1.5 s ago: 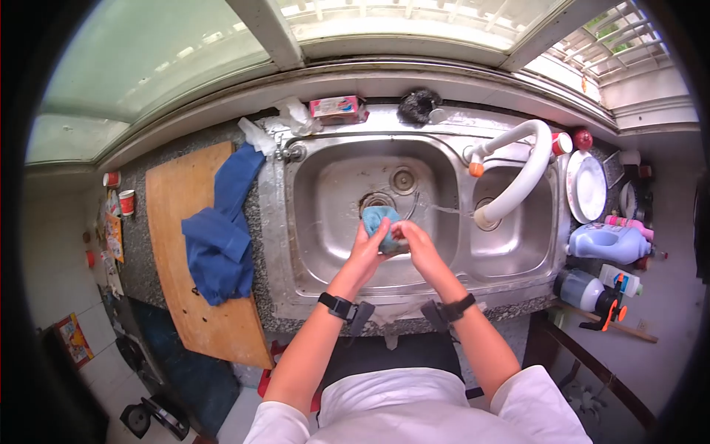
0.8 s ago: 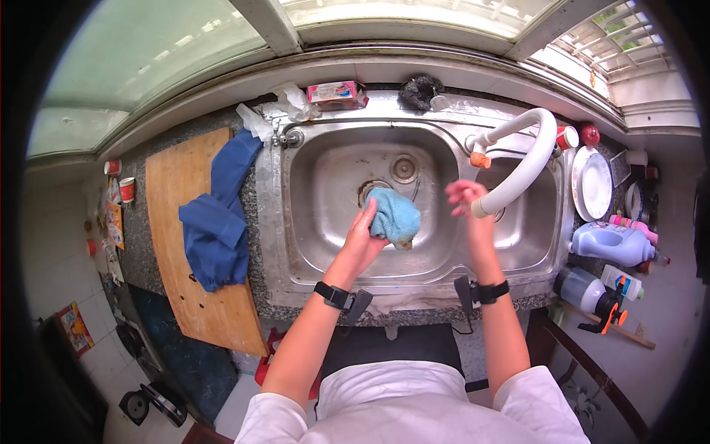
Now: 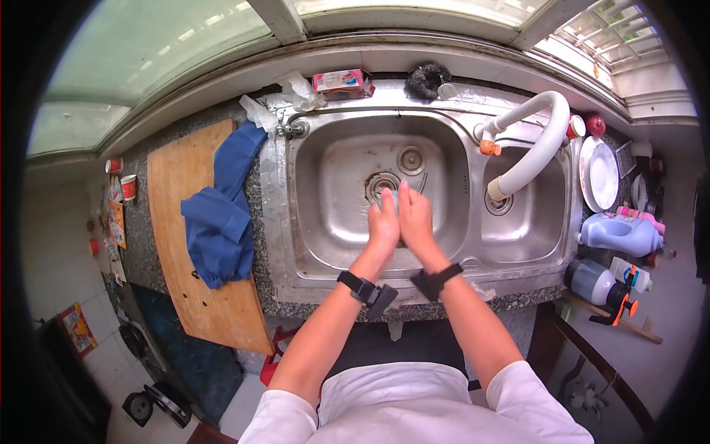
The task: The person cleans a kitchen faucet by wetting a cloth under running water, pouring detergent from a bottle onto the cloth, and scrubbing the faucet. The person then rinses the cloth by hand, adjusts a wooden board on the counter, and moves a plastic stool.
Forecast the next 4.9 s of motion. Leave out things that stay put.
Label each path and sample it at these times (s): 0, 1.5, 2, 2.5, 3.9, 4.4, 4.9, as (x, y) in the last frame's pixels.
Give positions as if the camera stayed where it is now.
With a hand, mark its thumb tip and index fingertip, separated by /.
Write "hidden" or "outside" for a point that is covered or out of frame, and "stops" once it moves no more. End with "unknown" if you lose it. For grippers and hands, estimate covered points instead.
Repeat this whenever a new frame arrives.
teal cleaning cloth: (396, 202) (390, 226) (393, 206) (413, 211) (406, 183) (409, 190) (403, 191)
left hand: (383, 182)/(395, 201) (363, 207)/(376, 206) (375, 180)/(390, 200) (398, 184)/(411, 194) (394, 184)/(412, 174) (390, 182)/(415, 178) (385, 182)/(413, 176)
right hand: (397, 187)/(398, 209) (425, 208)/(407, 214) (402, 209)/(402, 228) (423, 182)/(418, 201) (412, 191)/(404, 194) (409, 193)/(406, 200) (398, 202)/(403, 204)

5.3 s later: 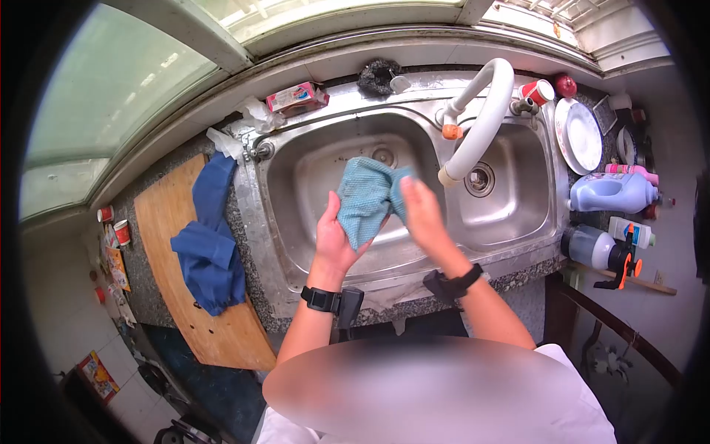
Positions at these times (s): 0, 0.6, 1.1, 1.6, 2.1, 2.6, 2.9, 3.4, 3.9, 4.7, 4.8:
teal cleaning cloth: (367, 196) (392, 211) (377, 235) (416, 199) (426, 195) (460, 206) (451, 214) (420, 245) (410, 240) (391, 231) (384, 231)
large lavender detergent bottle: (612, 193) (612, 193) (612, 193) (612, 193) (612, 193) (612, 193) (612, 193) (617, 187) (606, 204) (481, 273) (474, 274)
left hand: (331, 189)/(367, 177) (356, 201)/(388, 197) (360, 180)/(374, 206) (384, 176)/(416, 187) (412, 194)/(430, 182) (398, 202)/(416, 179) (435, 211)/(442, 200) (400, 225)/(414, 222) (369, 221)/(401, 214) (344, 216)/(395, 202) (334, 216)/(387, 200)
right hand: (402, 181)/(397, 189) (393, 234)/(377, 221) (443, 240)/(425, 234) (435, 225)/(437, 209) (435, 219)/(432, 205) (510, 173)/(500, 177) (562, 193)/(570, 196) (614, 182)/(610, 189) (619, 212)/(615, 219) (500, 313)/(498, 295) (486, 315)/(485, 295)

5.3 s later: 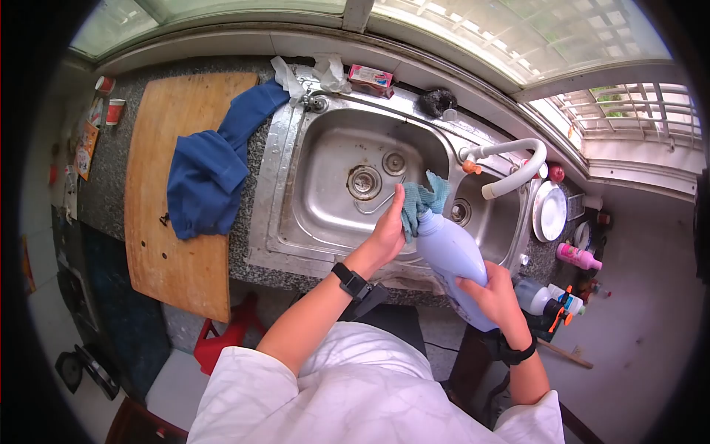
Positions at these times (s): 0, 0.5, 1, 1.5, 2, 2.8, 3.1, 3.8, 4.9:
teal cleaning cloth: (422, 202) (396, 204) (393, 199) (392, 197) (396, 199) (404, 202) (404, 199) (406, 198) (395, 180)
large lavender detergent bottle: (457, 266) (455, 264) (503, 269) (553, 262) (553, 263) (552, 265) (556, 257) stops
left hand: (398, 182)/(429, 188) (378, 169)/(404, 179) (374, 167)/(397, 177) (392, 184)/(397, 193) (394, 169)/(402, 192) (408, 180)/(408, 200) (406, 174)/(409, 197) (402, 181)/(410, 182) (399, 177)/(403, 176)
right hand: (463, 278)/(466, 268) (466, 283)/(468, 271) (517, 285)/(518, 285) (559, 273)/(557, 278) (556, 271)/(550, 274) (557, 269)/(553, 276) (556, 250)/(551, 258) (428, 183)/(406, 189) (406, 193)/(398, 176)

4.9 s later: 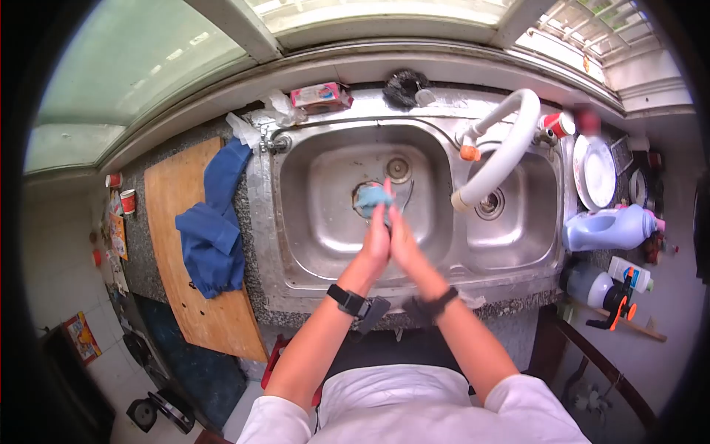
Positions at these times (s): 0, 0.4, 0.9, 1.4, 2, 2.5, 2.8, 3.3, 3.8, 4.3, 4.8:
teal cleaning cloth: (374, 201) (363, 202) (366, 202) (411, 214) (399, 198) (427, 223) (397, 220) (404, 230) (412, 221) (391, 202) (382, 202)
left hand: (376, 197)/(391, 190) (365, 191)/(376, 180) (363, 197)/(381, 189) (370, 196)/(392, 195) (384, 204)/(406, 197) (373, 220)/(362, 204) (373, 225)/(387, 218) (378, 209)/(393, 209) (384, 200)/(398, 200) (375, 207)/(390, 187) (375, 211)/(389, 191)
right hand: (384, 216)/(379, 195) (385, 216)/(382, 190) (387, 215)/(384, 193) (458, 193)/(430, 205) (414, 225)/(396, 216) (461, 219)/(436, 214) (391, 288)/(391, 256) (435, 189)/(419, 185) (439, 190)/(418, 206) (402, 233)/(392, 209) (396, 221)/(386, 195)

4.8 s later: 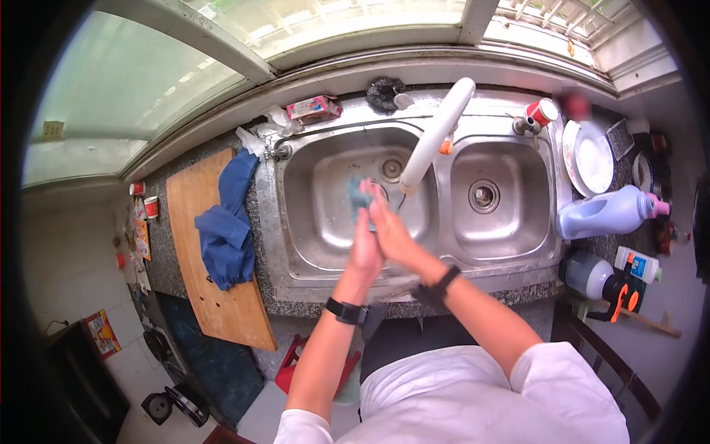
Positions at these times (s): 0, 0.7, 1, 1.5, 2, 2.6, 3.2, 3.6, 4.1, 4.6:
teal cleaning cloth: (361, 195) (332, 217) (327, 216) (337, 206) (341, 220) (365, 226) (392, 226) (387, 222) (372, 203) (384, 227)
left hand: (354, 203)/(369, 186) (324, 203)/(341, 184) (307, 200)/(325, 179) (323, 201)/(343, 182) (328, 199)/(345, 192) (339, 191)/(355, 208) (347, 189)/(371, 207) (351, 190)/(364, 211) (365, 188)/(376, 193) (367, 191)/(381, 196)
right hand: (370, 210)/(365, 190) (346, 228)/(338, 208) (342, 242)/(341, 220) (327, 222)/(325, 196) (339, 236)/(341, 215) (378, 213)/(387, 213) (405, 200)/(402, 208) (398, 191)/(394, 203) (391, 188)/(389, 182) (378, 188)/(365, 192)

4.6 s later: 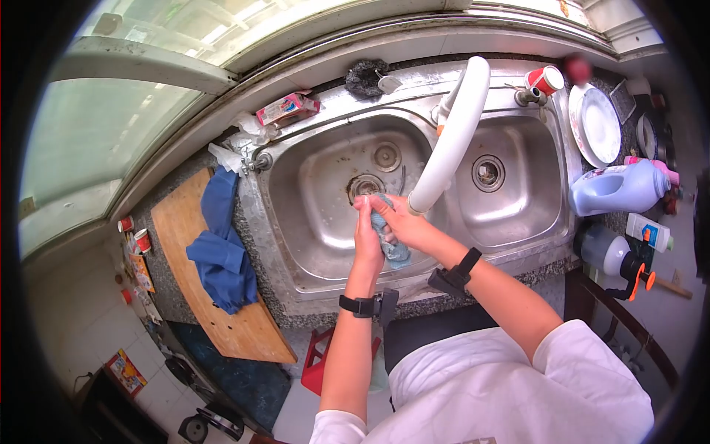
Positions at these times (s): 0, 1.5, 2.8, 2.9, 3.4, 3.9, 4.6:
teal cleaning cloth: (388, 235) (388, 216) (407, 187) (405, 189) (400, 202) (381, 206) (406, 200)
left hand: (363, 197)/(380, 197) (353, 183)/(377, 192) (419, 176)/(413, 164) (417, 177)/(408, 163) (401, 178)/(389, 164) (370, 180)/(370, 166) (387, 178)/(398, 176)
right hand: (375, 194)/(361, 198) (398, 205)/(400, 207) (433, 134)/(443, 145) (433, 134)/(443, 144) (420, 157)/(431, 167) (378, 190)/(389, 184) (411, 152)/(410, 144)

